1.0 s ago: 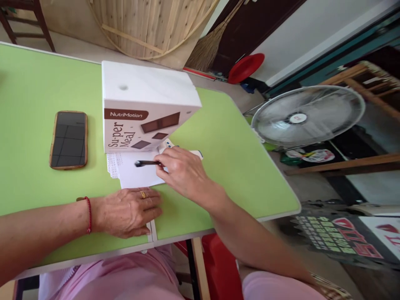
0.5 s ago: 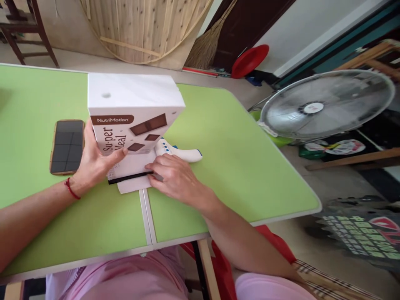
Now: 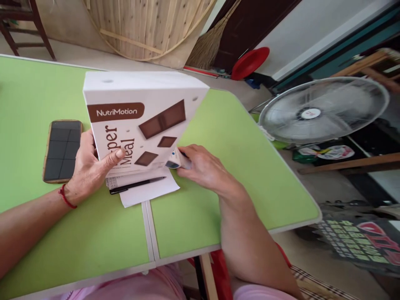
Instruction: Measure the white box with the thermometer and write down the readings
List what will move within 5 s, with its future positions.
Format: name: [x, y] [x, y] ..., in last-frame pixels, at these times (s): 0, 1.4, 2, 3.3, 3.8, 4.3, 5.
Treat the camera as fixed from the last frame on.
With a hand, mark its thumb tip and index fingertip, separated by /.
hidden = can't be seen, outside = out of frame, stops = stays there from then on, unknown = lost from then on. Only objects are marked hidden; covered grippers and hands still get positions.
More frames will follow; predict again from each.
white NutriMotion box: [139, 123] [139, 129] [141, 130] [124, 106] [129, 108] [135, 110] [135, 110]
white and blue infrared thermometer: [178, 159] [158, 188] [159, 189] [170, 149] [170, 150] [175, 153] [175, 153]
black pen: [138, 184] [138, 184] [138, 184] [138, 184] [138, 184] [146, 182] [160, 167]
left hand: [130, 150]/[110, 134] [128, 148]/[123, 141] [129, 148]/[124, 142] [118, 145]/[100, 113] unknown
right hand: [180, 168]/[173, 156] [150, 210]/[157, 205] [151, 210]/[162, 207] [178, 156]/[169, 143] [183, 156]/[167, 143] [148, 178]/[148, 183] [135, 173]/[137, 171]

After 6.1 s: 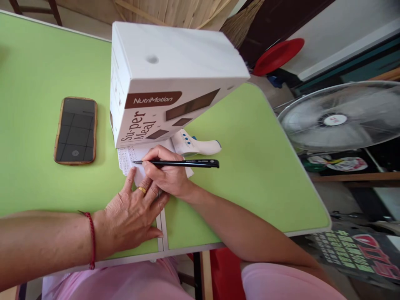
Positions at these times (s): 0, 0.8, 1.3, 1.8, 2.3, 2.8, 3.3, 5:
white NutriMotion box: [166, 85] [166, 85] [166, 85] [166, 85] [166, 85] [166, 85] [166, 85] [155, 84]
black pen: [177, 163] [177, 162] [178, 162] [179, 161] [182, 160] [183, 161] [180, 163] [159, 178]
left hand: [162, 231]/[168, 191] [162, 231]/[166, 192] [162, 231]/[166, 193] [161, 231]/[166, 193] [161, 231]/[167, 191] [161, 231]/[164, 192] [162, 231]/[165, 192] [144, 127]/[121, 99]
right hand: [144, 162]/[147, 166] [145, 162]/[148, 166] [146, 161]/[149, 165] [147, 160]/[151, 166] [149, 159]/[151, 163] [149, 159]/[151, 164] [146, 160]/[148, 163] [162, 173]/[154, 166]

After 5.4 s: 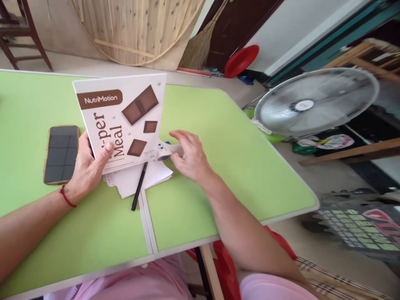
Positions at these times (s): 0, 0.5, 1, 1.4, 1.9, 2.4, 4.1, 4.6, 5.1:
white and blue infrared thermometer: [168, 150] [199, 147] [152, 172] [152, 173] [152, 172] [152, 172] [172, 154] [166, 157] [166, 157]
black pen: [139, 186] [139, 186] [139, 186] [139, 186] [139, 186] [139, 186] [139, 186] [139, 186] [149, 168]
left hand: [114, 142]/[103, 130] [114, 143]/[106, 129] [116, 143]/[108, 132] [117, 143]/[109, 133] [117, 144]/[108, 132] [117, 144]/[108, 132] [122, 152]/[106, 130] unknown
right hand: [175, 153]/[167, 137] [177, 165]/[179, 155] [146, 189]/[149, 186] [146, 190]/[153, 189] [147, 189]/[153, 188] [147, 189]/[153, 189] [178, 161]/[167, 151] [165, 162]/[154, 162] [156, 170]/[143, 178]

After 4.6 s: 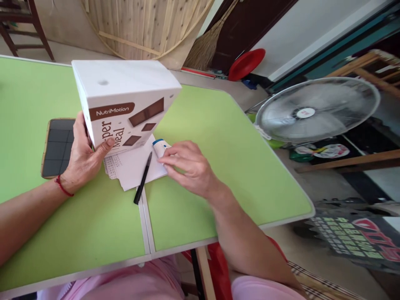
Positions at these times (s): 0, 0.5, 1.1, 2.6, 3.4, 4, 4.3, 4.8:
black pen: [143, 178] [150, 166] [218, 182] [149, 173] [150, 172] [150, 172] [150, 172] [154, 170]
right hand: [165, 161]/[154, 161] [156, 169]/[142, 176] [188, 165]/[180, 160] [127, 172]/[132, 175] [128, 171]/[132, 174] [128, 172]/[132, 174] [128, 171]/[133, 174] [131, 169]/[135, 173]

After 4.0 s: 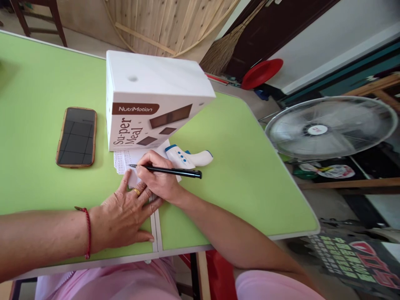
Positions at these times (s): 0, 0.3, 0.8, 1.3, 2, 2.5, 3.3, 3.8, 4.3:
white NutriMotion box: [150, 101] [150, 101] [150, 101] [150, 101] [150, 101] [150, 101] [150, 101] [147, 109] [145, 116]
black pen: [166, 170] [166, 170] [170, 168] [169, 170] [169, 170] [168, 170] [164, 182] [153, 194] [153, 194]
left hand: [155, 237]/[164, 199] [155, 237]/[164, 199] [155, 238]/[163, 199] [155, 238]/[163, 200] [154, 237]/[162, 200] [153, 237]/[165, 198] [151, 191]/[151, 168] unknown
right hand: [139, 167]/[143, 170] [138, 167]/[143, 170] [141, 165]/[145, 169] [141, 166]/[146, 170] [140, 166]/[144, 170] [139, 167]/[144, 170] [164, 159]/[155, 156] [190, 156]/[175, 146] [196, 162]/[176, 155]

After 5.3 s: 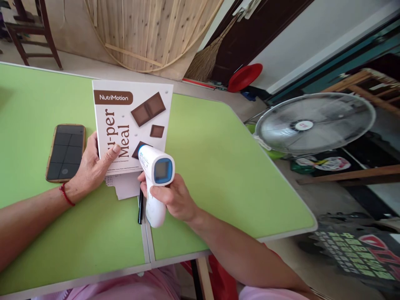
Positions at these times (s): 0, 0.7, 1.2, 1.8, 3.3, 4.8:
white NutriMotion box: [132, 126] [132, 125] [132, 125] [130, 125] [133, 113] [133, 113]
white and blue infrared thermometer: [156, 178] [155, 178] [157, 177] [182, 175] [179, 171] [179, 171]
black pen: [141, 205] [141, 205] [141, 205] [141, 205] hidden [153, 182]
right hand: [144, 189]/[152, 190] [143, 189]/[149, 191] [147, 190]/[148, 190] [193, 181]/[168, 163] [149, 178]/[143, 186] [132, 181]/[133, 180]

